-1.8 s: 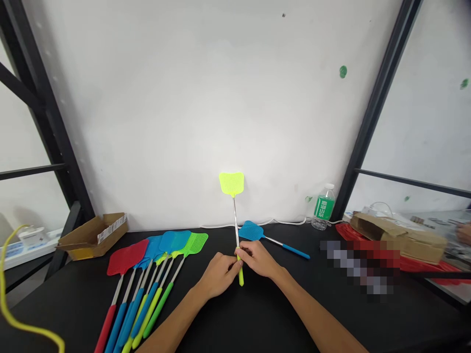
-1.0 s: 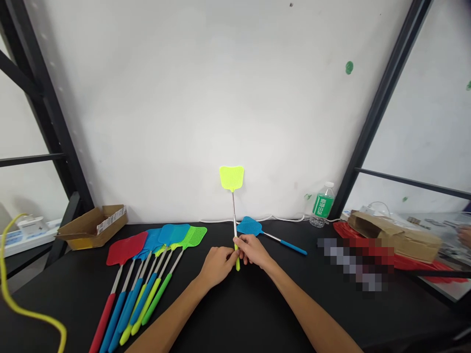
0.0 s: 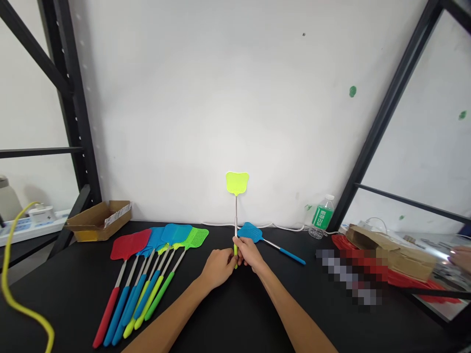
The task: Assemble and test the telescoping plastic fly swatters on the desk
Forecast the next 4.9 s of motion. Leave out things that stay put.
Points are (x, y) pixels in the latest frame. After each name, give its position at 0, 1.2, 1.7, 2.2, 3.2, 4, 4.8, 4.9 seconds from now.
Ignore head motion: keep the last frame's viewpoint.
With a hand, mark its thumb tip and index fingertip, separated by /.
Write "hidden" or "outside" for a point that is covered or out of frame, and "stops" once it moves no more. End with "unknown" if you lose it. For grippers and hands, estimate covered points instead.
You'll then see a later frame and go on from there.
neon yellow telescoping fly swatter: (236, 217) (263, 217) (259, 228) (251, 235) (244, 244) stops
left hand: (236, 256)/(236, 267) (232, 251)/(230, 259) (228, 245)/(229, 242) (235, 245)/(235, 241) (238, 251)/(236, 253) (238, 249)/(228, 254) stops

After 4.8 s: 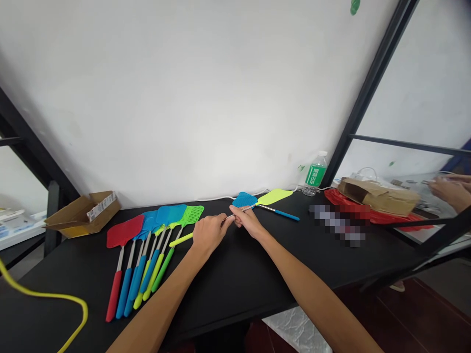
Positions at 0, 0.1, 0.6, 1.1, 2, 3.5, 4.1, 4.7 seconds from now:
neon yellow telescoping fly swatter: (235, 216) (236, 215) (237, 211) (238, 210) (246, 213) (248, 214) (247, 211) (245, 211)
right hand: (231, 206)/(241, 221) (232, 206)/(241, 221) (237, 202)/(246, 215) (242, 200)/(251, 210) (230, 208)/(238, 225) (232, 208)/(238, 227) (234, 206)/(240, 223) (238, 203)/(243, 219)

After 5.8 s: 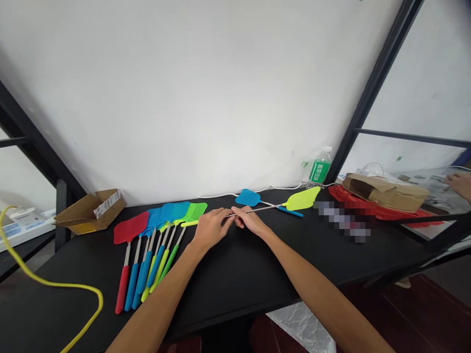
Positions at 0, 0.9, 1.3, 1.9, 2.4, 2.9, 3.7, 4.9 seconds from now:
neon yellow telescoping fly swatter: (252, 211) (254, 210) (265, 211) (253, 208) (244, 200) (243, 200) (243, 204) (244, 210)
left hand: (232, 217)/(232, 215) (227, 216)/(232, 211) (224, 215)/(230, 212) (215, 202)/(218, 210) (226, 212)/(225, 211) (217, 204)/(223, 219) (218, 206)/(219, 205) (227, 210)/(227, 219)
right hand: (232, 207)/(240, 225) (232, 205)/(232, 218) (238, 200)/(238, 203) (233, 208)/(230, 204) (238, 201)/(236, 198) (242, 195)/(236, 203) (238, 201)/(232, 203) (231, 206)/(231, 222)

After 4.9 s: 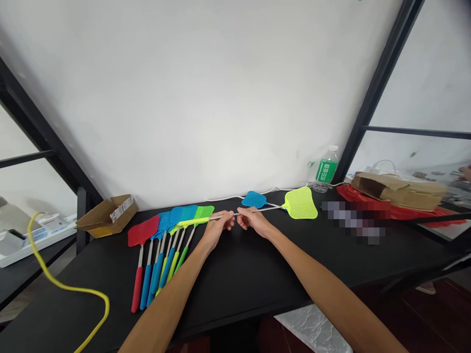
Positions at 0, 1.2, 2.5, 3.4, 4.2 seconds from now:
right hand: (237, 208)/(238, 224) (249, 197)/(256, 213) (249, 196)/(259, 210) (250, 197)/(255, 212) (235, 211)/(231, 224)

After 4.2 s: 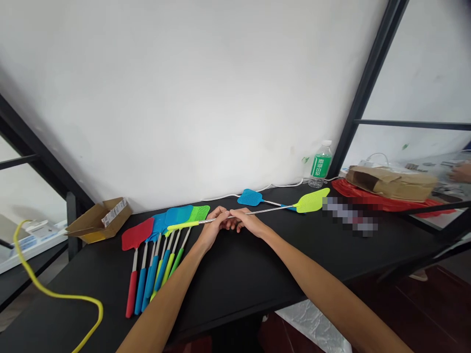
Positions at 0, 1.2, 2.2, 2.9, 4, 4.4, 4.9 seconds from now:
neon yellow telescoping fly swatter: (252, 213) (250, 207) (245, 204) (228, 202) (207, 209) (173, 213) (193, 209)
left hand: (230, 212)/(227, 219) (226, 211)/(216, 225) (212, 204)/(205, 221) (176, 201)/(170, 214) (190, 202)/(189, 216) (156, 209)/(156, 217) (181, 203)/(183, 215)
right hand: (229, 210)/(226, 224) (234, 207)/(245, 218) (248, 195)/(259, 208) (255, 190)/(264, 203) (238, 202)/(239, 207) (247, 193)/(242, 196) (251, 190)/(245, 195)

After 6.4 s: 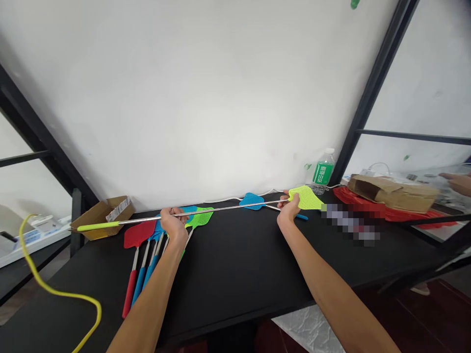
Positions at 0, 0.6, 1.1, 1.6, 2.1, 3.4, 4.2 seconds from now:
neon yellow telescoping fly swatter: (208, 211) (213, 211) (225, 209) (230, 208) (234, 208) (256, 206) (271, 206)
left hand: (171, 208)/(174, 218) (193, 207)/(196, 220) (187, 205)/(193, 218) (168, 207)/(171, 219) (184, 207)/(188, 220) (208, 208)/(208, 218) (235, 223)/(230, 234)

